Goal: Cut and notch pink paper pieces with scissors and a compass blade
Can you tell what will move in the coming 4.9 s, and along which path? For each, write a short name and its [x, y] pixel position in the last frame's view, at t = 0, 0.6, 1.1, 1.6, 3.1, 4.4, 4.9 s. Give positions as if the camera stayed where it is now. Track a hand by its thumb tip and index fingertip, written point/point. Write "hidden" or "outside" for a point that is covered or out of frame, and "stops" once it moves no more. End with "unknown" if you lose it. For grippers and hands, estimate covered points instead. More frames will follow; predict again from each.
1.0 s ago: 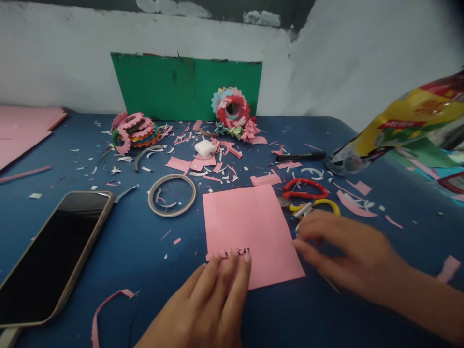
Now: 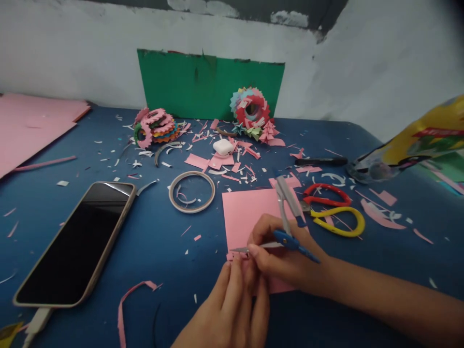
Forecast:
pink paper sheet: [261, 235] [260, 236] [266, 236] [267, 236] [283, 240] [283, 295] [286, 317]
blue and silver drawing compass: [289, 235] [290, 240] [317, 243] [332, 252] [381, 250] stops
small pink paper strip: [239, 255] [239, 256] [245, 254] [246, 254] [170, 224] stops
left hand: [251, 309]/[262, 277] [250, 312]/[262, 279] [250, 316]/[267, 279] [252, 317]/[268, 278] [246, 308]/[250, 296] [257, 268]/[248, 258] [228, 279]/[252, 266]
right hand: [251, 248]/[254, 250] [255, 255]/[262, 257] [277, 250]/[286, 257] [287, 252]/[295, 260] [298, 287]/[289, 280] [319, 275]/[296, 247] [344, 323]/[304, 320]

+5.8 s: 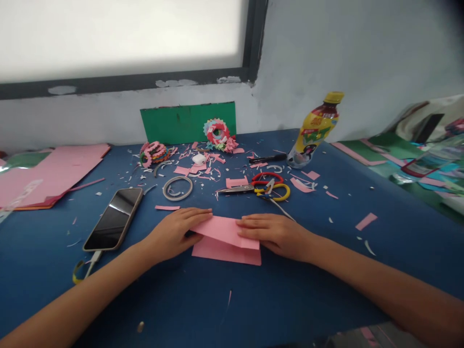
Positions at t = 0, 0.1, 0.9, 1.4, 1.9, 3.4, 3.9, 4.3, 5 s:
pink paper sheet: [227, 239] [227, 240] [227, 243] [234, 245] [229, 247] [218, 237] [228, 274] [218, 218] [191, 181]
left hand: [201, 234]/[213, 217] [202, 240]/[215, 221] [204, 239]/[217, 227] [213, 250]/[234, 232] [214, 249]/[232, 232] [206, 210]/[207, 212] [222, 241]/[218, 230] [199, 212]/[194, 203] [194, 208]/[192, 201]
right hand: [255, 236]/[237, 236] [255, 240]/[237, 241] [258, 253]/[242, 255] [256, 255]/[241, 254] [241, 253]/[228, 231] [223, 226]/[222, 223] [223, 234]/[222, 237] [265, 182]/[257, 180] [269, 183]/[261, 166]

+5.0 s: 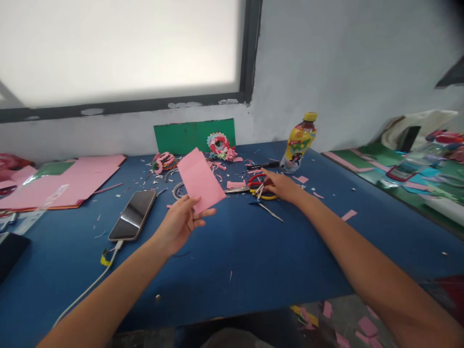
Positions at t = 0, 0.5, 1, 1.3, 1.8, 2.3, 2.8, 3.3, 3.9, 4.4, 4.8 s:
pink paper sheet: [201, 180] [191, 181] [185, 177] [161, 168] [162, 158] [173, 163] [174, 163] [174, 161] [174, 164] stops
red and yellow scissors: [252, 188] [261, 165] [252, 175] [236, 197] [229, 213] [226, 220] [226, 222] stops
left hand: [203, 200]/[201, 195] [210, 202]/[210, 199] [208, 201]/[208, 201] [193, 190]/[194, 194] [190, 188]/[192, 196] [198, 196]/[202, 200] [197, 198]/[200, 204] [197, 199]/[199, 210] [195, 198]/[198, 207] [196, 199]/[196, 206] [189, 193]/[192, 208]
right hand: [264, 186]/[257, 171] [274, 167]/[270, 164] [247, 182]/[243, 184] [234, 202]/[232, 209] [223, 233]/[230, 228] [225, 235]/[226, 234] [230, 237]/[226, 240] [219, 245]/[229, 236] [222, 240]/[230, 240] stops

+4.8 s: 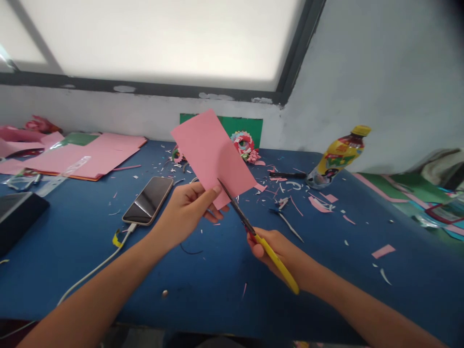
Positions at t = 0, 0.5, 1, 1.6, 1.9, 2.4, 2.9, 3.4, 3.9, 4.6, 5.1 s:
pink paper sheet: [213, 159] [212, 161] [212, 163] [212, 164] [212, 163] [233, 154] [231, 157] [227, 160] [226, 164] [228, 160] [227, 160]
red and yellow scissors: [252, 231] [252, 233] [252, 234] [251, 233] [251, 231] [258, 217] [257, 218] [256, 221] [255, 222] [256, 218] [256, 217]
left hand: [224, 190]/[224, 207] [225, 193]/[223, 210] [225, 193]/[224, 212] [225, 195]/[224, 212] [228, 193]/[224, 210] [170, 192]/[155, 183] [192, 169]/[196, 182] [221, 191]/[226, 205] [222, 196]/[228, 208] [134, 207]/[140, 197] [135, 210]/[140, 195]
right hand: [243, 248]/[255, 253] [240, 254]/[250, 252] [241, 249]/[255, 256] [242, 250]/[255, 257] [241, 248]/[248, 255] [249, 224]/[253, 234] [249, 225]/[254, 234] [246, 230]/[256, 240] [244, 230]/[254, 241] [245, 226]/[255, 236] [247, 227]/[255, 235]

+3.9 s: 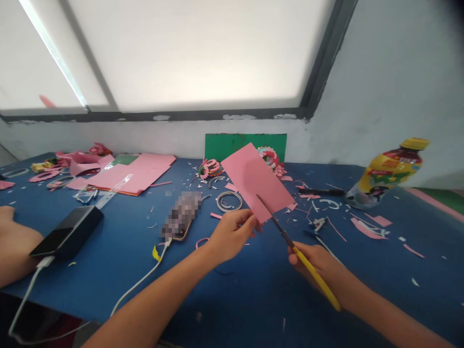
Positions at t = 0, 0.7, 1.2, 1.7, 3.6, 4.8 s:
pink paper sheet: [257, 183] [258, 178] [257, 178] [258, 177] [262, 170] [260, 179]
left hand: [255, 216]/[262, 228] [171, 221]/[174, 211] [172, 224]/[175, 209] [185, 209]/[180, 206] [266, 242]/[275, 236] [262, 203]/[259, 215]
right hand: [280, 253]/[291, 266] [280, 249]/[292, 260] [282, 249]/[291, 259] [281, 248]/[293, 258] [287, 249]/[299, 262] [286, 261]/[294, 269]

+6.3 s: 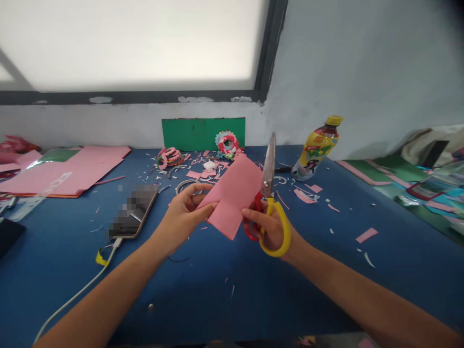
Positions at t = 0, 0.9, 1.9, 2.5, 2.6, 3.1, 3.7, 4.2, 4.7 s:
pink paper sheet: [232, 195] [218, 183] [189, 174] [202, 177] [202, 177] [204, 177] [204, 175] [201, 177] [207, 177]
red and yellow scissors: [266, 194] [255, 208] [236, 227] [236, 231] stops
left hand: [222, 202]/[216, 189] [216, 201]/[216, 222] [192, 189]/[197, 207] [205, 197]/[204, 215] [205, 197]/[205, 214] [206, 198]/[207, 215] stops
right hand: [241, 209]/[246, 219] [244, 215]/[240, 225] [226, 249]/[237, 242] [237, 251]/[236, 248] [240, 251]/[235, 249] [224, 249]/[236, 251] [221, 245]/[239, 252] [223, 247]/[235, 256] [228, 246]/[236, 253]

